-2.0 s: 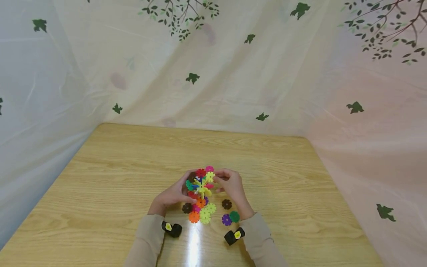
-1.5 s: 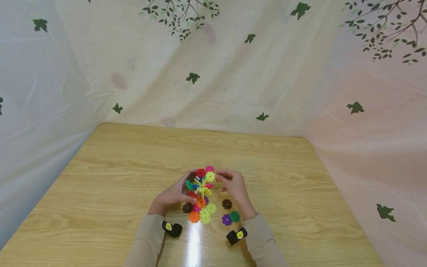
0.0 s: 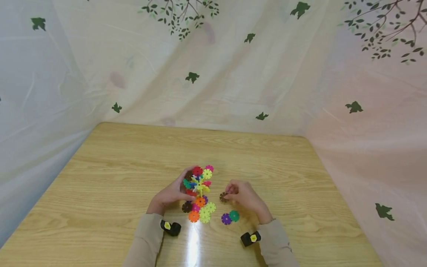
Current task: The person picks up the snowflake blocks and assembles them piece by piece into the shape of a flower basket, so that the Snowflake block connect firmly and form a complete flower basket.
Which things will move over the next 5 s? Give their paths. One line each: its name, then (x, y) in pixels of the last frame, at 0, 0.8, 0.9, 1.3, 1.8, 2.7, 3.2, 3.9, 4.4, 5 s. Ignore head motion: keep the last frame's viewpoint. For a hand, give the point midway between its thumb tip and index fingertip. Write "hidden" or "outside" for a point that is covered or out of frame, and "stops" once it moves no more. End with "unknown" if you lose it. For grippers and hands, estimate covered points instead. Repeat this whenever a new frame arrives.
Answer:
multicolored snowflake block basket assembly: (198, 185) (200, 186) (200, 186) (201, 186) (200, 187) (202, 187) (204, 185) (206, 189) stops
brown snowflake block: (223, 197) (216, 184) (216, 184) (215, 183) (214, 185) (215, 184) (216, 180) (216, 181) (213, 180) (212, 179)
left hand: (197, 181) (199, 185) (199, 184) (199, 185) (198, 187) (200, 185) (201, 184) (202, 188) stops
right hand: (226, 195) (218, 183) (218, 183) (217, 184) (217, 185) (217, 183) (219, 179) (218, 177) (217, 177) (227, 189)

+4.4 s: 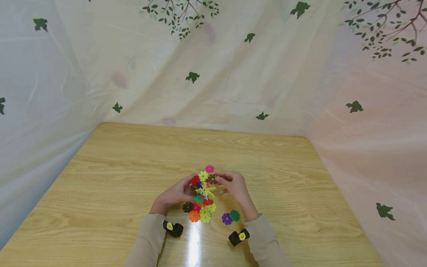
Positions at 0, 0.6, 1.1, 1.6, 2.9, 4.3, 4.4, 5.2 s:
green snowflake block: (235, 216) (235, 216) (234, 215) (231, 205) (218, 189) (216, 188) (215, 188) (216, 183)
right hand: (216, 176) (226, 188) (233, 212) (232, 201) (221, 187) (218, 187) (218, 186) (219, 178)

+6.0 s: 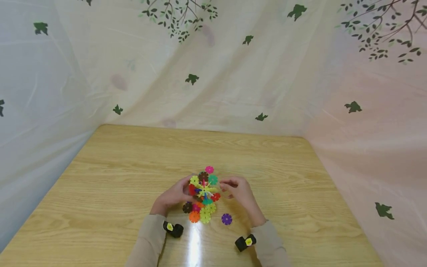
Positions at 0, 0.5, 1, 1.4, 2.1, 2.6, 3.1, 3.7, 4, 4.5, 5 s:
purple snowflake block: (227, 219) (227, 219) (226, 219) (225, 198) (219, 189) (218, 189) (216, 189) (219, 186) (218, 186) (219, 184) (221, 181)
left hand: (202, 189) (201, 189) (202, 189) (201, 189) (201, 189) (200, 188) (200, 190) (202, 183) stops
right hand: (220, 184) (225, 214) (226, 218) (225, 196) (221, 187) (220, 188) (218, 188) (220, 183) (220, 184) (220, 182) (223, 178)

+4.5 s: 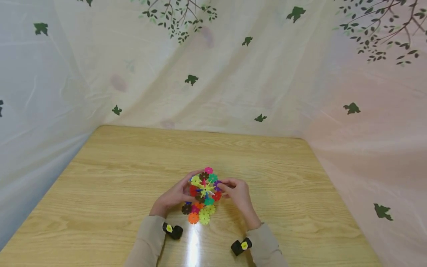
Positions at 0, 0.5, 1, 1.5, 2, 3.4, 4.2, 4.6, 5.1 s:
multicolored snowflake block basket assembly: (206, 189) (209, 186) (210, 183) stops
brown snowflake block: (204, 176) (206, 174) (209, 170) (209, 170) (210, 169) hidden hidden hidden hidden
left hand: (202, 185) (203, 182) (199, 181) (198, 181) (197, 179) (200, 180) (199, 178) stops

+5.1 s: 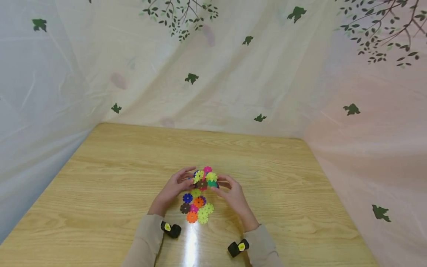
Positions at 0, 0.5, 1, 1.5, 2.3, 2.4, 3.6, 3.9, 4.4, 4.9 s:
multicolored snowflake block basket assembly: (206, 179) (203, 182) (202, 185) (198, 184) (188, 177) (187, 177) (189, 180) (190, 183) stops
orange snowflake block: (198, 202) (198, 202) (198, 202) (198, 202) (198, 202) (198, 202) (209, 184) (210, 174) (206, 177) (205, 180)
left hand: (195, 173) (197, 176) (198, 179) (197, 180) (187, 172) (186, 172) (189, 176) (191, 178) stops
right hand: (214, 182) (211, 185) (210, 186) (209, 187) (202, 200) (199, 201) (212, 181) (212, 172) (210, 175) (208, 178)

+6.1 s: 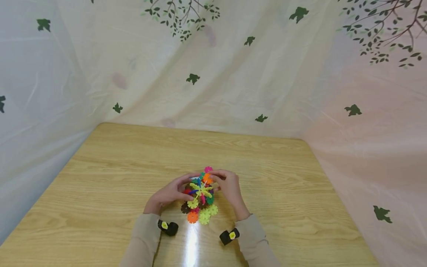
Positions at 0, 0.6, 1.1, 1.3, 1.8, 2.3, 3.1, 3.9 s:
multicolored snowflake block basket assembly: (199, 193) (195, 189) (185, 179) (185, 178) (191, 182) (194, 185) (195, 187) (196, 189)
orange snowflake block: (208, 179) (201, 175) (189, 163) (189, 163) (196, 167) (200, 171) (201, 172) (203, 176)
purple snowflake block: (206, 199) (206, 199) (206, 199) (205, 199) (213, 176) (209, 176) (208, 180) (209, 184)
left hand: (199, 186) (194, 184) (183, 174) (184, 174) (190, 178) (194, 181) (195, 182) (197, 184)
right hand: (210, 174) (212, 176) (207, 197) (206, 200) (214, 174) (211, 173) (210, 177) (211, 180)

